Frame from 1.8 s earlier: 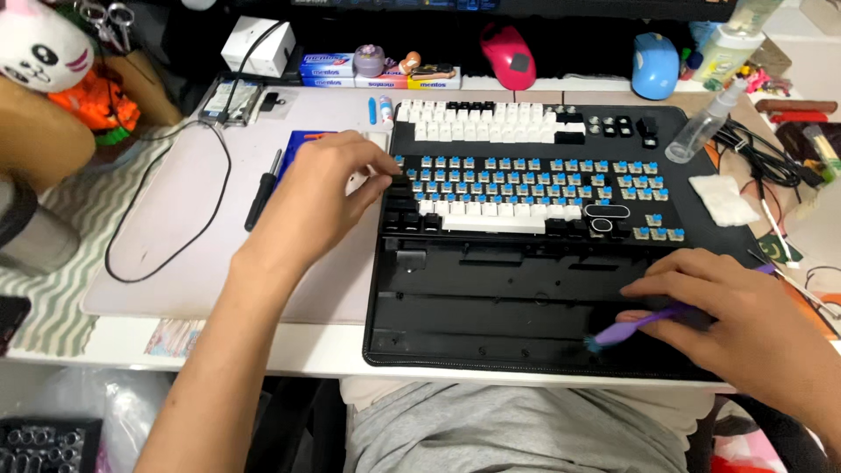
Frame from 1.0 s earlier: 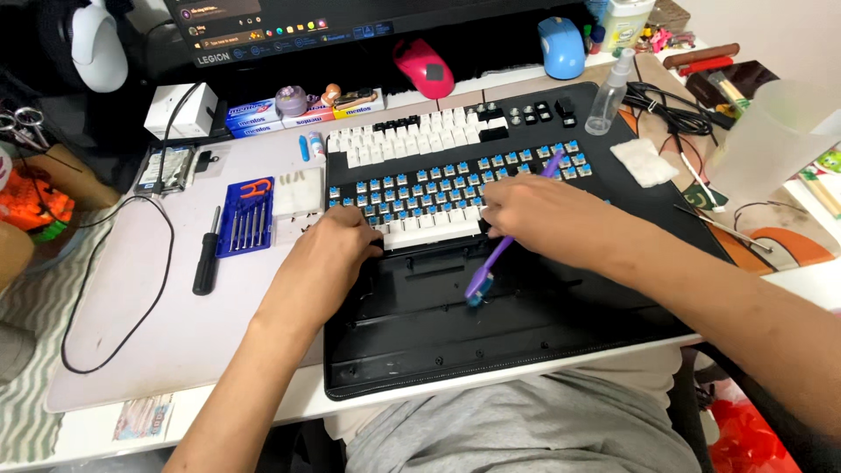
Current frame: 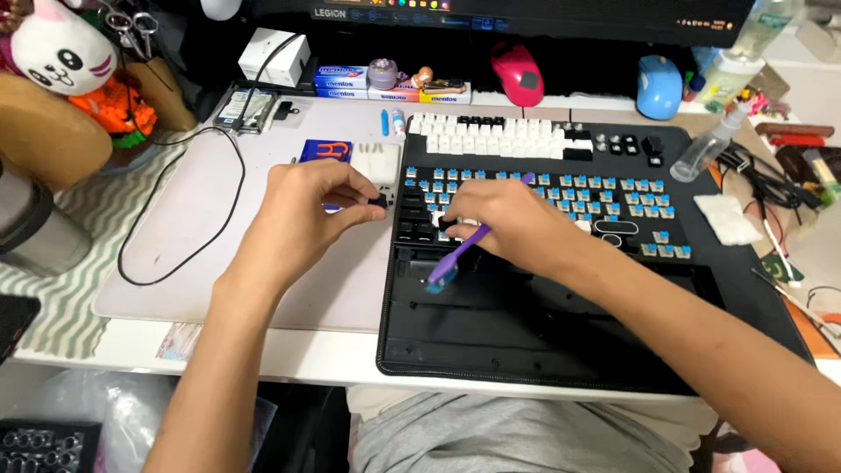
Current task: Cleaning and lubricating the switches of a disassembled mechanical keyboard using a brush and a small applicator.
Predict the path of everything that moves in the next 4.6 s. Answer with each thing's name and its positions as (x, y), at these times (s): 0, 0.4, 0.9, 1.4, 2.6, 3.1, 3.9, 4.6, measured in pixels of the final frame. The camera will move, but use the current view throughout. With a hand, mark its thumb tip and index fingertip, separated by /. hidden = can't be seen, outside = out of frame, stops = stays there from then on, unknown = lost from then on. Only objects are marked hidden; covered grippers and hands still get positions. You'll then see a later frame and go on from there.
purple toothbrush: (481, 233) (475, 240) (572, 272) (703, 323) (744, 395) (735, 393) (722, 381) (721, 375)
black keycap: (378, 202) (367, 221) (451, 225) (533, 228) hidden hidden (563, 238) (563, 238)
left hand: (377, 219)/(376, 199) (359, 231)/(364, 219) (383, 270)/(373, 251) (530, 240)/(530, 229) (533, 241)/(549, 261) (550, 238)/(546, 254) (500, 268)/(509, 243) (501, 270)/(509, 240)
right hand: (451, 232)/(449, 226) (447, 241)/(448, 245) (523, 264)/(524, 255) (642, 302)/(644, 296) (684, 361)/(680, 351) (673, 359)/(673, 348) (667, 351)/(666, 343) (661, 350)/(664, 342)

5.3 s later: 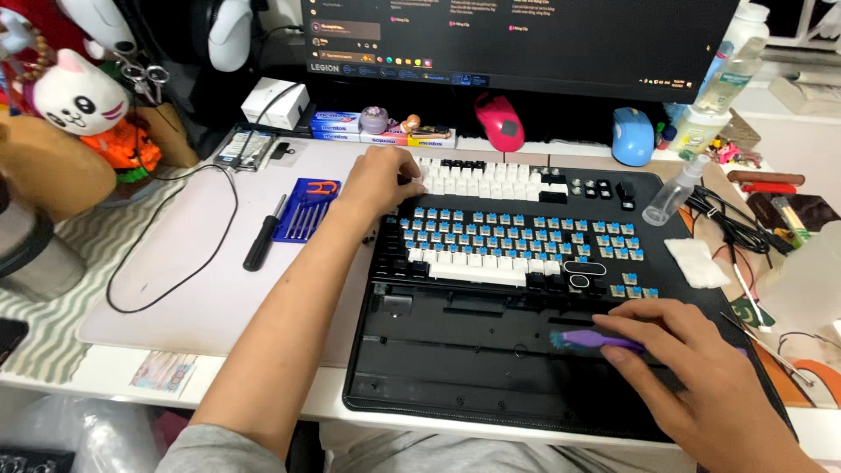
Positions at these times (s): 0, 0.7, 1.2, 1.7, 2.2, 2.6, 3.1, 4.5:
purple toothbrush: (644, 347) (643, 355) (575, 359) (572, 360) (620, 343) (638, 335) (583, 354) (587, 367)
white keycap: (417, 194) (411, 208) (474, 370) (498, 372) (521, 374) (524, 345) (506, 362) (504, 359)
left hand: (422, 189)/(414, 180) (416, 216)/(419, 189) (476, 382)/(488, 309) (485, 382)/(483, 303) (503, 381)/(530, 353) (522, 357)/(538, 342) (506, 383)/(489, 328) (508, 390)/(507, 331)
right hand: (615, 359)/(596, 316) (615, 365)/(600, 342) (534, 362)/(545, 355) (533, 362)/(542, 358) (582, 334)/(597, 340) (604, 323)/(619, 329) (552, 351)/(561, 346) (560, 364)/(569, 360)

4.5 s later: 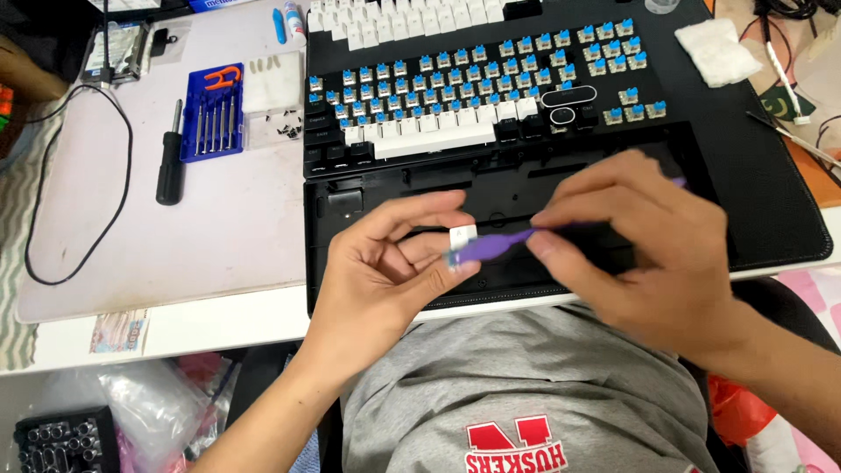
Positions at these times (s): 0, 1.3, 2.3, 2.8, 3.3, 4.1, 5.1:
purple toothbrush: (565, 223) (572, 214) (613, 185) (585, 211) (607, 204) (610, 204) (642, 182)
white keycap: (463, 238) (459, 240) (454, 240) (455, 238) (460, 247) (453, 246) (391, 194)
left hand: (471, 273)/(460, 202) (465, 262)/(436, 188) (468, 257)/(453, 213) (462, 266)/(461, 224) (473, 279)/(462, 236) (475, 274)/(459, 229) (407, 215)/(404, 179)
right hand: (531, 228)/(542, 220) (530, 224)/(544, 219) (554, 189)/(571, 194) (544, 216)/(554, 210) (543, 214)/(542, 220) (546, 212)/(547, 222) (563, 197)/(567, 199)

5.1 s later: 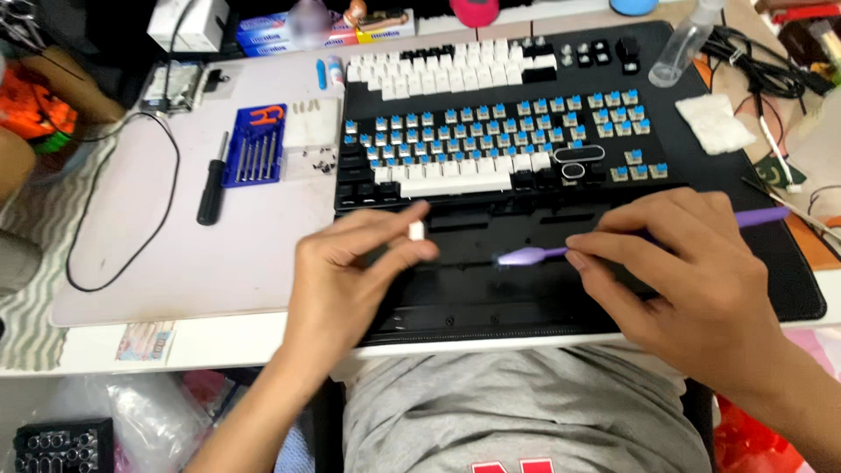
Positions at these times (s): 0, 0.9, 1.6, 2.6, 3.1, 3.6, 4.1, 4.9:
purple toothbrush: (641, 236) (609, 252) (595, 257) (587, 226) (588, 200) (595, 208) (589, 212) (621, 212)
white keycap: (417, 231) (379, 164) (381, 171) (384, 172) (378, 167) (372, 161) stops
white keycap: (402, 89) (402, 89) (402, 89) (402, 89) (402, 89) (398, 73) (393, 57) outside
left hand: (431, 251)/(430, 220) (374, 163)/(379, 159) (380, 183)/(374, 166) (398, 188)/(380, 173) (382, 135)/(378, 141) (394, 106)/(394, 98) (400, 64)/(408, 47) outside
right hand: (571, 245)/(575, 247) (552, 270)/(552, 264) (541, 277)/(539, 266) (566, 234)/(561, 216) (582, 208)/(575, 198) (584, 213)/(576, 207) (584, 214)/(579, 208) (597, 214)/(593, 203)

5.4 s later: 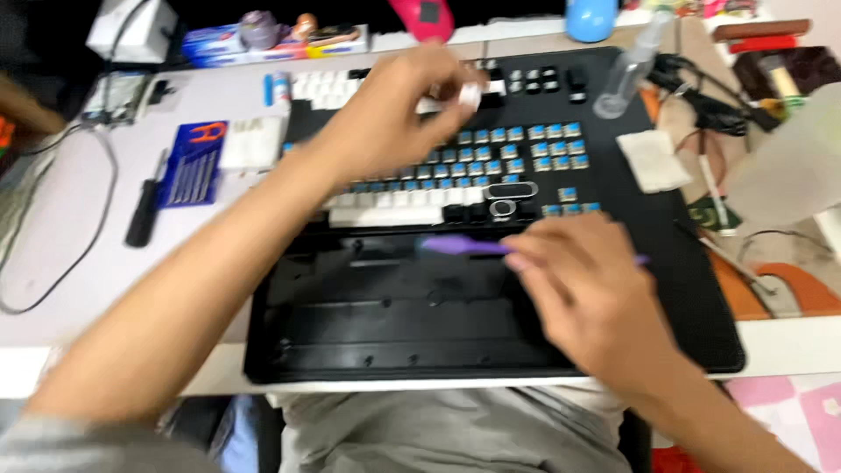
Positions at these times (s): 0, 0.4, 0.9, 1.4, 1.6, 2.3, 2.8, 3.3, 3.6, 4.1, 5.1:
purple toothbrush: (532, 251) (468, 310) (458, 296) (476, 291) (447, 300) (444, 294) (449, 294) (444, 299) (454, 296) (439, 312) (470, 302)
white keycap: (469, 96) (359, 334) (331, 340) (331, 326) (331, 325) (331, 319) (326, 305) (339, 323) (343, 321) (335, 323) (333, 327)
left hand: (471, 97)/(482, 91) (379, 341)/(366, 257) (366, 341)/(318, 245) (348, 325)/(339, 262) (347, 334)/(344, 271) (358, 328)/(364, 277) (348, 317)/(356, 281) (363, 334)/(367, 285) (362, 330)/(368, 284) (363, 330)/(375, 285) (364, 335)/(350, 248)
right hand: (517, 259)/(509, 244) (451, 310)/(436, 300) (441, 298)/(425, 294) (454, 279)/(437, 288) (425, 297)/(406, 303) (436, 289)/(428, 289) (437, 297)/(428, 293) (435, 299)/(426, 295) (439, 292)/(427, 295) (419, 312)/(413, 303) (448, 303)/(434, 301)

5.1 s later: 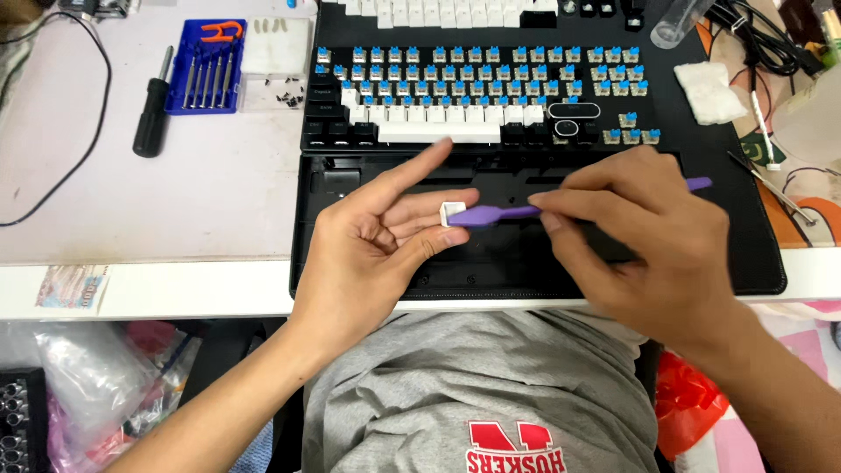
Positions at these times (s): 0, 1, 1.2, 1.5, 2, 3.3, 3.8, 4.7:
purple toothbrush: (578, 201) (608, 198) (605, 200) (607, 202) (613, 208) (646, 180) (567, 241) (584, 223)
white keycap: (452, 213) (364, 86) hidden hidden hidden hidden (369, 96) (369, 96)
white keycap: hidden (407, 6) (407, 6) (407, 6) (407, 6) (405, 73) (448, 249) (445, 245)
left hand: (460, 235)/(446, 142) (371, 95)/(369, 89) (371, 100)/(373, 96) (372, 103)/(372, 109) (375, 33)/(357, 66) (393, 97)/(417, 27) (448, 277)/(449, 177) (449, 261)/(428, 177)
right hand: (548, 206)/(537, 201) (566, 209)/(561, 201) (567, 212)/(558, 203) (566, 211)/(559, 204) (571, 219)/(569, 213) (606, 186)/(598, 179) (516, 248)/(519, 245) (532, 221)/(542, 226)

